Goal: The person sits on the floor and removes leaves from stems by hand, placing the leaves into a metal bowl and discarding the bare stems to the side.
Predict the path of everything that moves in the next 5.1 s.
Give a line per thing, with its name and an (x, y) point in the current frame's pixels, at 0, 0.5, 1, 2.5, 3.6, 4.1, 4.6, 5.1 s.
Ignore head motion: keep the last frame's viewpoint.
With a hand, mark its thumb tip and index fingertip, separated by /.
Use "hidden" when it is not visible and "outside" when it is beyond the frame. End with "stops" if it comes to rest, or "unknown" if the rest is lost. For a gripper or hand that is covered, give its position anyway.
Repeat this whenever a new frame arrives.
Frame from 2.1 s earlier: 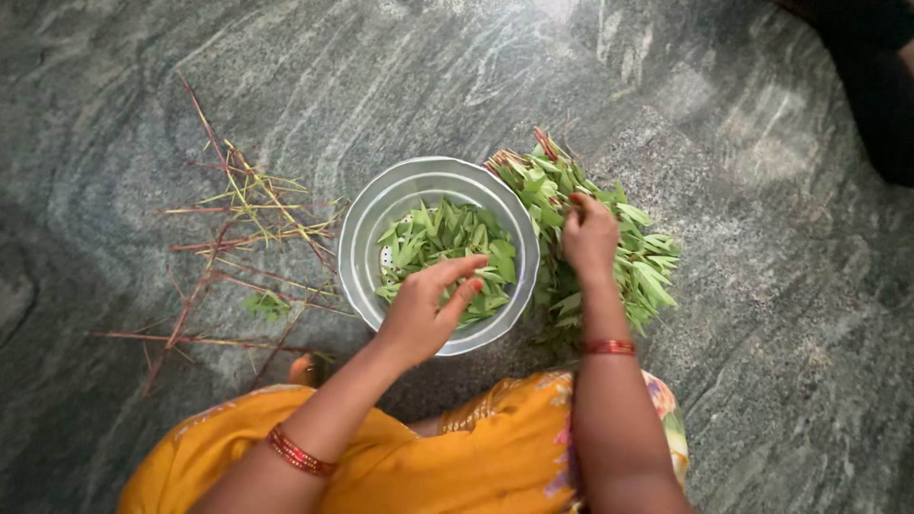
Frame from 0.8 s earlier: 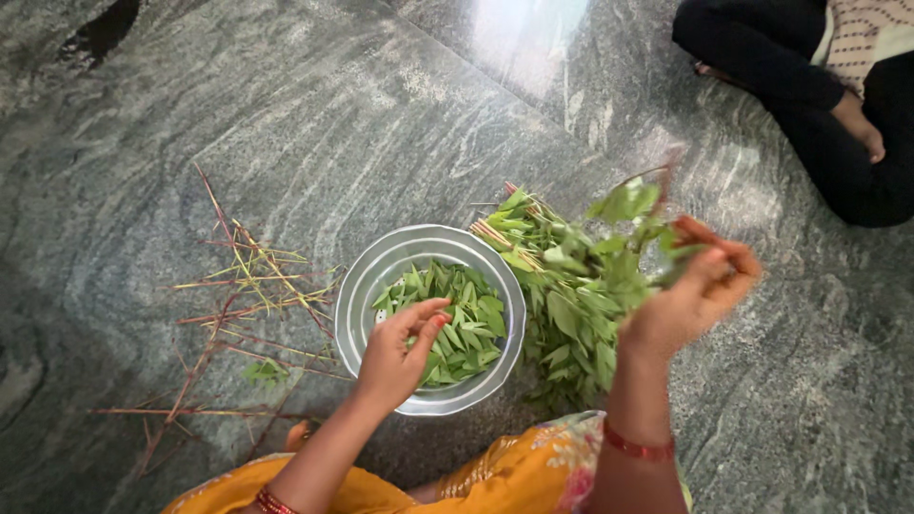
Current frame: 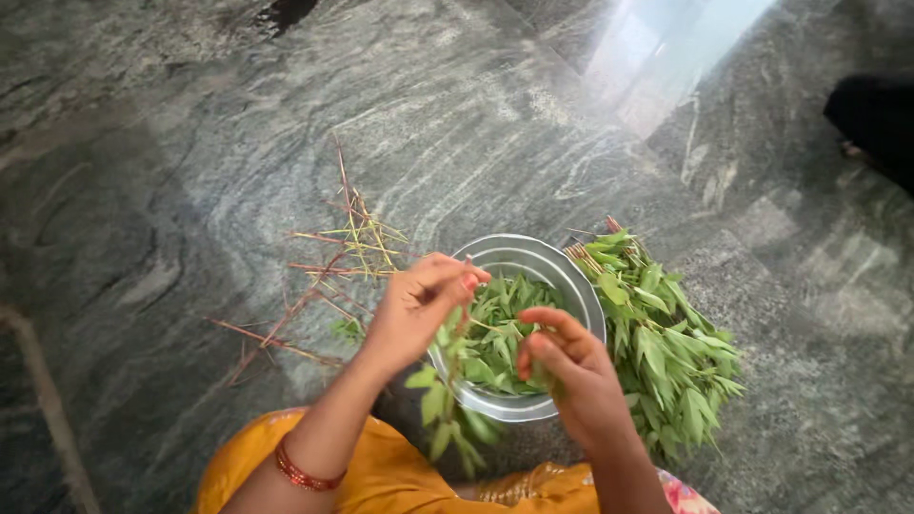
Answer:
reddish leafy stem: (454, 357) (458, 358) (465, 379) (492, 393) (467, 380) (450, 376) (469, 386) (461, 356)
left hand: (469, 285)/(483, 282) (461, 290)/(466, 288) (437, 286)/(446, 285) (485, 312)/(486, 304) (466, 305)/(464, 298) (456, 287)/(453, 285) (455, 316)/(451, 304) (439, 266)/(429, 271)
right hand: (535, 341)/(520, 327) (511, 322)/(500, 327) (617, 295)/(608, 294) (524, 333)/(523, 326) (573, 297)/(573, 295) (502, 335)/(493, 337) (620, 298)/(619, 300) (458, 365)/(465, 336)

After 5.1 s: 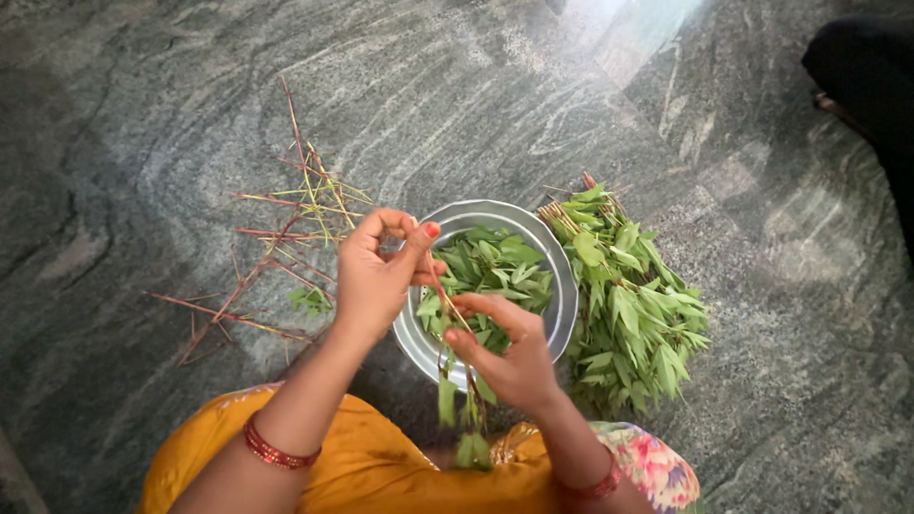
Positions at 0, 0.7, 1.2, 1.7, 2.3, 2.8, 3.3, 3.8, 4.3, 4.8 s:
reddish leafy stem: (454, 326) (461, 336) (479, 334) (467, 336) (473, 336) (466, 323) (468, 325) (473, 331) (449, 288) (440, 288)
left hand: (427, 229)/(415, 235) (440, 238)/(427, 244) (468, 273)/(463, 257) (463, 273)/(469, 252) (472, 278)/(478, 260) (454, 263)/(454, 242) (457, 266)/(460, 244) (468, 276)/(470, 256) (424, 235)/(413, 206) (444, 257)/(447, 248)
right hand: (451, 335)/(457, 304) (461, 325)/(467, 307) (490, 302)/(488, 300) (500, 297)/(501, 279) (506, 291)/(500, 289) (490, 304)/(497, 294) (476, 303)/(474, 290) (491, 298)/(485, 297) (463, 322)/(464, 301) (480, 308)/(479, 300)

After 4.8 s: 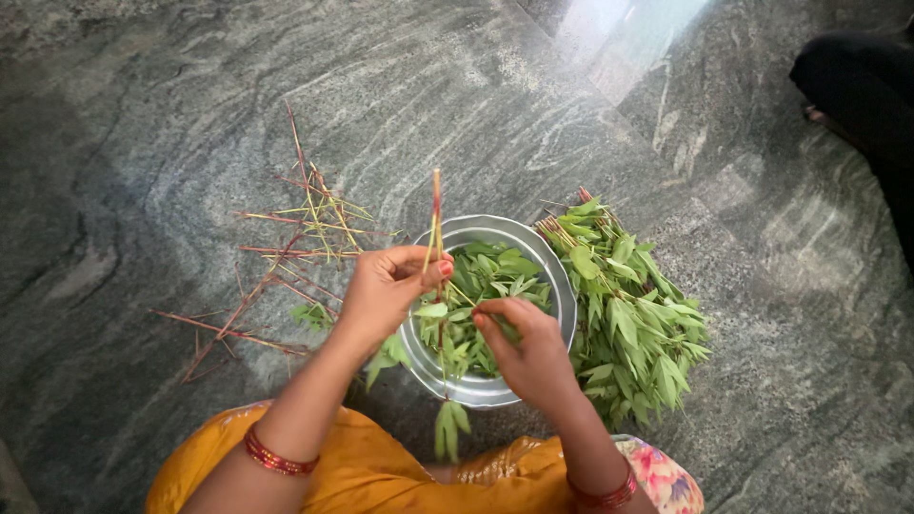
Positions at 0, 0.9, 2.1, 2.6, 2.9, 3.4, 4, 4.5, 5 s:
reddish leafy stem: (440, 300) (449, 291) (471, 295) (448, 285) (463, 291) (460, 297) (372, 245) (430, 269) (473, 276)
left hand: (444, 269)/(446, 260) (437, 262)/(444, 259) (472, 291)/(475, 283) (448, 274)/(449, 265) (469, 293)/(470, 285) (461, 290)/(457, 288) (361, 237)/(357, 232) (425, 267)/(421, 257) (466, 290)/(476, 273)
right hand: (480, 319)/(479, 311) (484, 326)/(492, 314) (510, 313)/(508, 305) (480, 319)/(477, 299) (494, 313)/(491, 303) (524, 310)/(506, 298) (580, 278)/(569, 276) (461, 336)/(471, 306) (482, 320)/(482, 304)

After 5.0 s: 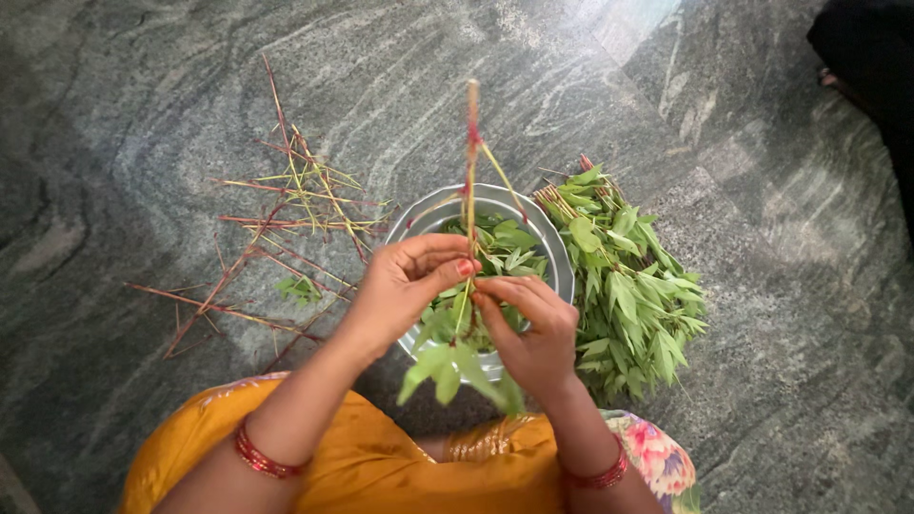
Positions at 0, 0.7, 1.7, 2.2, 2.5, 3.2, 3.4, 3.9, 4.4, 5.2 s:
reddish leafy stem: (470, 250) (439, 231) (455, 237) (456, 233) (434, 225) (433, 205) (444, 222) (370, 176) (422, 209) (455, 210)
left hand: (462, 264)/(472, 246) (450, 257)/(460, 254) (464, 269)/(473, 263) (458, 265)/(466, 260) (452, 259)/(459, 252) (439, 241)/(442, 234) (450, 257)/(457, 252) (382, 204)/(383, 194) (434, 238)/(451, 232) (463, 264)/(469, 253)
right hand: (479, 296)/(480, 279) (579, 260)/(576, 253) (514, 285)/(510, 282) (479, 295)/(481, 282) (536, 254)/(532, 256) (486, 285)/(476, 293) (520, 267)/(503, 287) (557, 255)/(558, 249) (462, 300)/(466, 271) (513, 277)/(506, 279)

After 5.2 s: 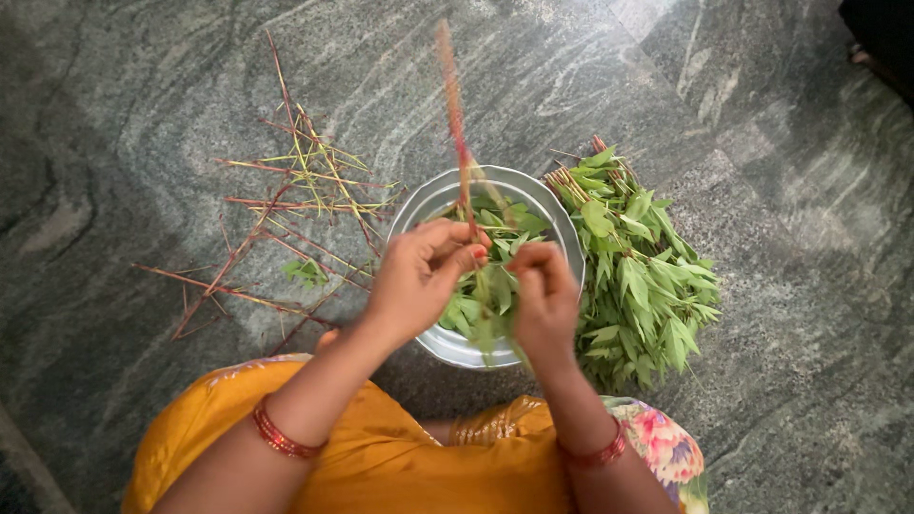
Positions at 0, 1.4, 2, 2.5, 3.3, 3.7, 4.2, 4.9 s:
reddish leafy stem: (466, 193) (392, 168) (457, 194) (365, 161) (418, 171) (349, 142) (425, 165) (498, 208)
left hand: (473, 248)/(480, 237) (439, 223)/(448, 211) (469, 245)/(475, 232) (387, 184)/(392, 173) (447, 221)/(450, 210) (373, 169)/(384, 160) (437, 219)/(456, 212) (489, 259)/(486, 251)
right hand: (524, 262)/(517, 264) (551, 249)/(551, 256) (492, 268)/(502, 263) (545, 248)/(545, 243) (502, 275)/(500, 275) (595, 292)/(597, 292) (477, 291)/(473, 273) (497, 277)/(499, 268)

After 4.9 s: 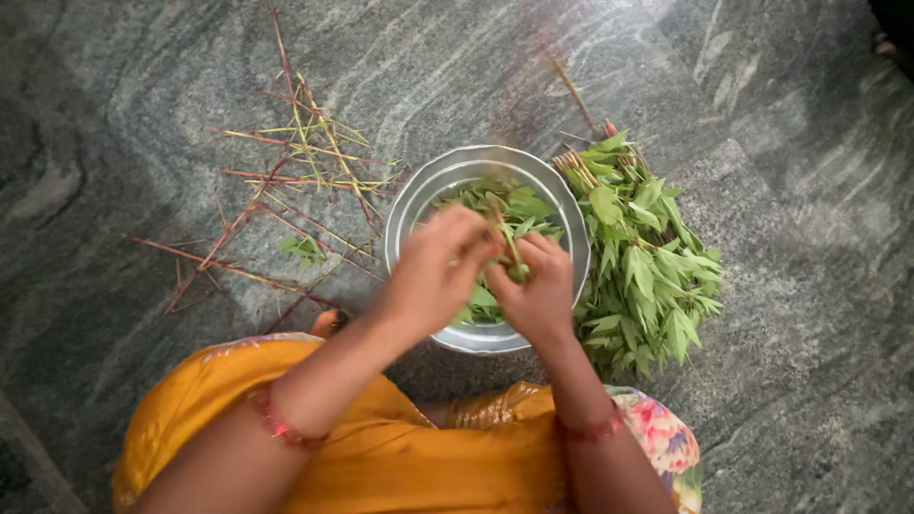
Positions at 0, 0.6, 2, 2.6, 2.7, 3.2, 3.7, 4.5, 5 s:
reddish leafy stem: (500, 193) (437, 152) (420, 138) (430, 146) (350, 163) (322, 137) (354, 147) (370, 156) (326, 140)
left hand: (490, 246)/(487, 237) (460, 227)/(471, 202) (445, 204)/(439, 178) (475, 237)/(475, 207) (481, 253)/(479, 241) (446, 221)/(449, 207) (469, 240)/(470, 228) (479, 248)/(484, 238) (451, 209)/(448, 197)
right hand: (497, 264)/(499, 255) (524, 258)/(502, 262) (473, 281)/(469, 268) (492, 259)/(480, 251) (494, 256)/(484, 249) (511, 250)/(514, 240) (485, 275)/(482, 254) (504, 251)/(496, 249) (472, 266)/(478, 251)

